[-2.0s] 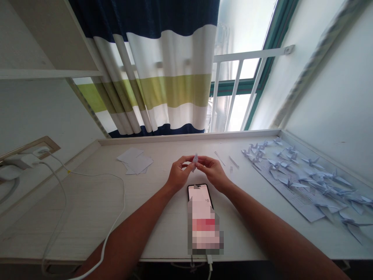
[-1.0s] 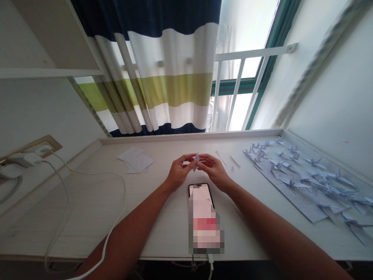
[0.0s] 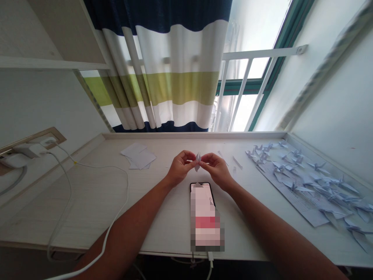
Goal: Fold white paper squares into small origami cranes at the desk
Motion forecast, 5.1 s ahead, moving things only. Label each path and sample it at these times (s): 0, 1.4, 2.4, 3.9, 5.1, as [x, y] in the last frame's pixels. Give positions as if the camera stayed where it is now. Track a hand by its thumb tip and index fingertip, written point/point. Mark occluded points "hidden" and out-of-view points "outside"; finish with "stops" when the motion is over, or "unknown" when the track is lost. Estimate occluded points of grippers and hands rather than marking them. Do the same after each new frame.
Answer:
left hand: [199, 162]/[195, 158] [199, 158]/[196, 156] [200, 160]/[196, 159] [201, 158]/[194, 154] [204, 162]/[202, 168]

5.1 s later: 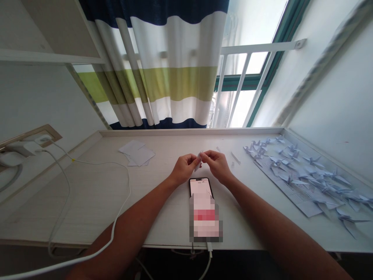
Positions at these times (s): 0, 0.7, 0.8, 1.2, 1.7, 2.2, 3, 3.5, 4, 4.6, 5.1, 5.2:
left hand: [202, 158]/[201, 163] [204, 160]/[202, 164] [206, 162]/[203, 165] [194, 153]/[196, 156] [197, 157]/[195, 158] [200, 158]/[199, 160] [199, 157]/[196, 158] [199, 157]/[196, 158] [200, 159]/[198, 156] [201, 158]/[198, 157] [197, 154]/[197, 155] [197, 155]/[198, 157]
right hand: [200, 154]/[200, 158] [203, 152]/[204, 156] [204, 152]/[204, 157] [198, 164]/[193, 157] [196, 167]/[192, 164] [199, 162]/[199, 164] [198, 163]/[197, 163] [197, 159]/[199, 159] [198, 158]/[203, 159] [198, 157]/[198, 160] [196, 160]/[197, 157] [195, 161]/[197, 159]

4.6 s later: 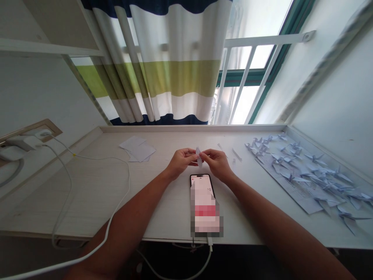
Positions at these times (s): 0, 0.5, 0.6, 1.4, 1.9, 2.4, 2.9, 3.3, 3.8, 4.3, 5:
small white folded paper crane: [199, 157] [196, 153] [196, 153] [196, 155] [196, 150] [196, 149] [198, 147] [198, 148] stops
left hand: [202, 154]/[199, 153] [199, 151]/[198, 152] [198, 151]/[199, 153] [200, 156]/[199, 159] [199, 151]/[190, 151] [198, 150]/[191, 153] [198, 150]/[198, 149] [200, 152]/[199, 149] [202, 154]/[201, 149] [199, 151]/[200, 150] [201, 150]/[202, 146]
right hand: [199, 153]/[199, 156] [197, 156]/[199, 153] [196, 157]/[199, 155] [200, 157]/[197, 157] [198, 154]/[199, 150] [197, 154]/[195, 147] [199, 152]/[196, 148] [200, 153]/[197, 149] [202, 152]/[199, 149] [200, 153]/[200, 152] [202, 149]/[201, 148]

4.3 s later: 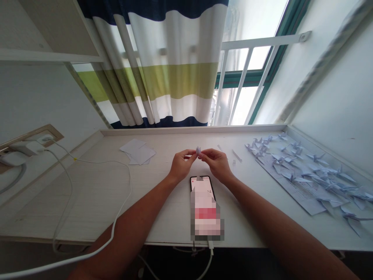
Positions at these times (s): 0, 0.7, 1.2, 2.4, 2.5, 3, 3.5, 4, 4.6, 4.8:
left hand: [198, 153]/[199, 152] [201, 152]/[202, 148] [201, 152]/[200, 150] [205, 156]/[202, 159] [205, 157]/[204, 158] [204, 158]/[203, 161] [201, 153]/[199, 158] [202, 156]/[201, 158] [200, 154]/[202, 158] [199, 153]/[202, 159]

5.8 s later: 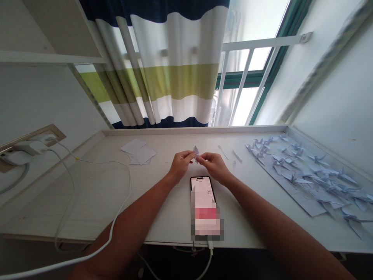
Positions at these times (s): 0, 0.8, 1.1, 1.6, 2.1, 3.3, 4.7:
small white folded paper crane: [196, 153] [196, 155] [196, 156] [197, 155] [197, 155] [204, 161] [198, 158]
left hand: [197, 152]/[199, 155] [198, 154]/[198, 161] [199, 155]/[198, 162] [198, 155]/[199, 161] [198, 156]/[197, 161] [203, 165]/[207, 161] [198, 154]/[197, 154]

